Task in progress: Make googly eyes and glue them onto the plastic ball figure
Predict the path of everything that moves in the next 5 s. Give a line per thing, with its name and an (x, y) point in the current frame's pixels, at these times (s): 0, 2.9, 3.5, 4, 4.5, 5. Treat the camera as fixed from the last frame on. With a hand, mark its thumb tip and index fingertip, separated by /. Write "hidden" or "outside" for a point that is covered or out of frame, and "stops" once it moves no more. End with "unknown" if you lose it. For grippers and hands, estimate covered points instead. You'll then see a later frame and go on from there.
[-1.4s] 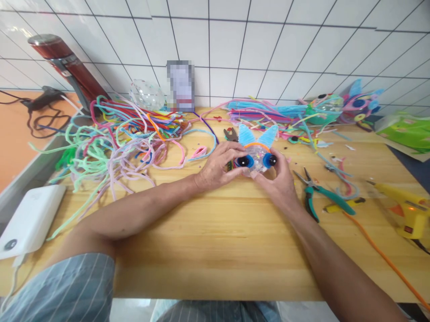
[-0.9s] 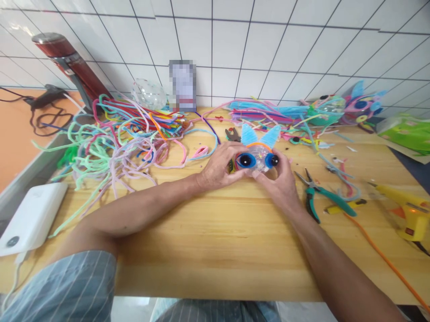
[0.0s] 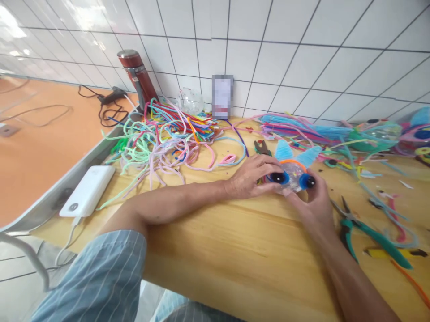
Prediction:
left hand: (281, 188)/(283, 174) (285, 195)/(283, 160) (286, 192)/(283, 160) (285, 192)/(284, 159) (284, 193)/(284, 159) (283, 196)/(281, 163)

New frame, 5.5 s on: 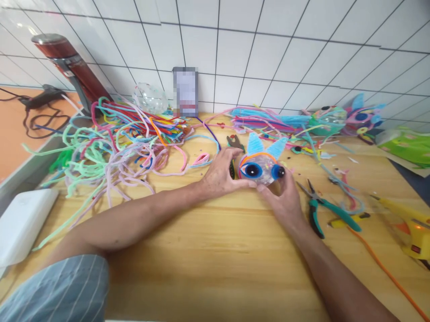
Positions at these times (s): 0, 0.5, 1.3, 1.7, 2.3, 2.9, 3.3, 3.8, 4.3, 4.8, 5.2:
left hand: (256, 187)/(244, 153) (254, 183)/(254, 162) (253, 182)/(257, 164) stops

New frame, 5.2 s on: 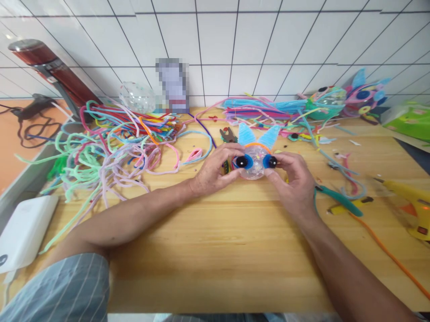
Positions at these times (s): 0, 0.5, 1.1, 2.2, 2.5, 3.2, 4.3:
clear plastic ball figure with blue ears and eyes: (255, 161) (254, 161) (252, 158) (250, 158) (246, 155) stops
left hand: (243, 171)/(245, 158) (243, 171)/(246, 157) (246, 175)/(233, 145) (231, 160)/(226, 132) (307, 273)/(299, 228) (213, 148)/(219, 159) (280, 255)/(273, 227)
right hand: (266, 170)/(270, 158) (267, 170)/(270, 158) (257, 175)/(269, 152) (309, 169)/(300, 175) (236, 227)/(234, 225) (353, 264)/(339, 246) outside

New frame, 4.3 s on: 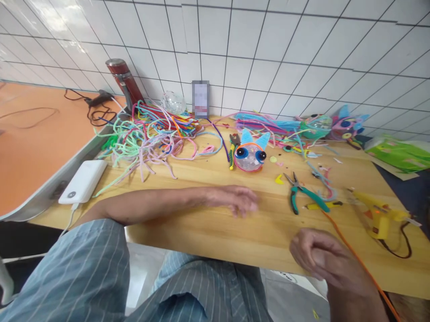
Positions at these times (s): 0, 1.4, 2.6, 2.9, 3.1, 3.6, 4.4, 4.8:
left hand: (258, 212)/(259, 205) (228, 158)/(221, 169) (242, 161)/(238, 141) stops
right hand: (304, 246)/(306, 260) (276, 162)/(281, 172) (246, 160)/(253, 145) (246, 160)/(253, 145) (246, 160)/(254, 145) (246, 159)/(254, 146) (246, 159)/(253, 147) (247, 161)/(258, 146)

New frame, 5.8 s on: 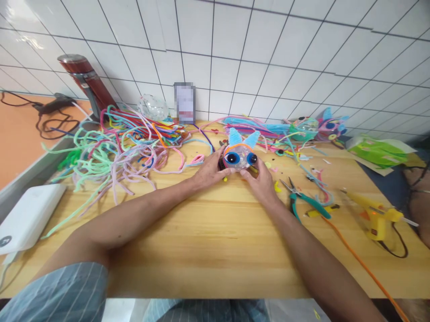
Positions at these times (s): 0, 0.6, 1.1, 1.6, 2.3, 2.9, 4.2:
small pink pipe cleaner loop: (196, 161) (196, 161) (196, 161) (196, 161) (199, 160) (200, 171) (216, 196)
small red bead: hidden hidden hidden hidden hidden (211, 169) (235, 195)
small white piece: hidden hidden hidden hidden hidden (206, 168) (232, 194)
left hand: (235, 170)/(230, 146) (266, 245)/(268, 212) (248, 196)/(244, 210) (250, 206)/(247, 204) (199, 158)/(199, 160) (205, 175)/(206, 175) (233, 193)/(227, 195)

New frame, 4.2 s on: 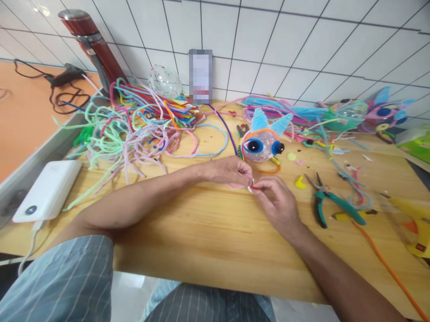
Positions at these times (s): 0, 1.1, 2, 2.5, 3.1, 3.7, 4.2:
small pink pipe cleaner loop: (236, 185) (236, 185) (236, 185) (236, 185) (217, 175) (219, 145) (219, 145)
small red bead: (255, 188) (258, 184) (256, 185) (255, 192) (264, 190) hidden hidden
small white piece: (251, 187) (255, 182) (253, 183) (250, 193) (235, 169) (221, 135) (221, 135)
left hand: (252, 186)/(244, 187) (256, 188)/(246, 189) (255, 192)/(244, 192) (248, 200)/(241, 199) (230, 173)/(225, 173) (214, 116)/(216, 119) (236, 140)/(227, 144)
right hand: (256, 188)/(254, 190) (258, 185)/(259, 184) (254, 187)/(255, 186) (253, 193)/(253, 196) (264, 189)/(263, 191) (250, 197)/(245, 199) (255, 196)/(250, 194)

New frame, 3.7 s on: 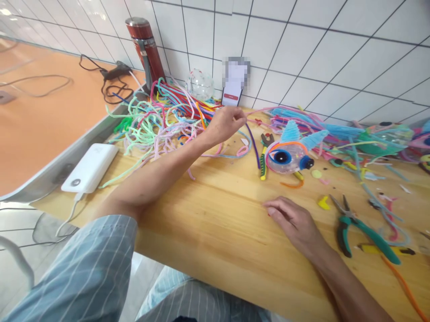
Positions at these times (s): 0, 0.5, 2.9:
left hand: (243, 123)/(245, 126) (267, 149)/(256, 152) (302, 288)/(314, 248)
right hand: (270, 207)/(264, 209) (275, 207)/(270, 205) (249, 236)/(241, 232)

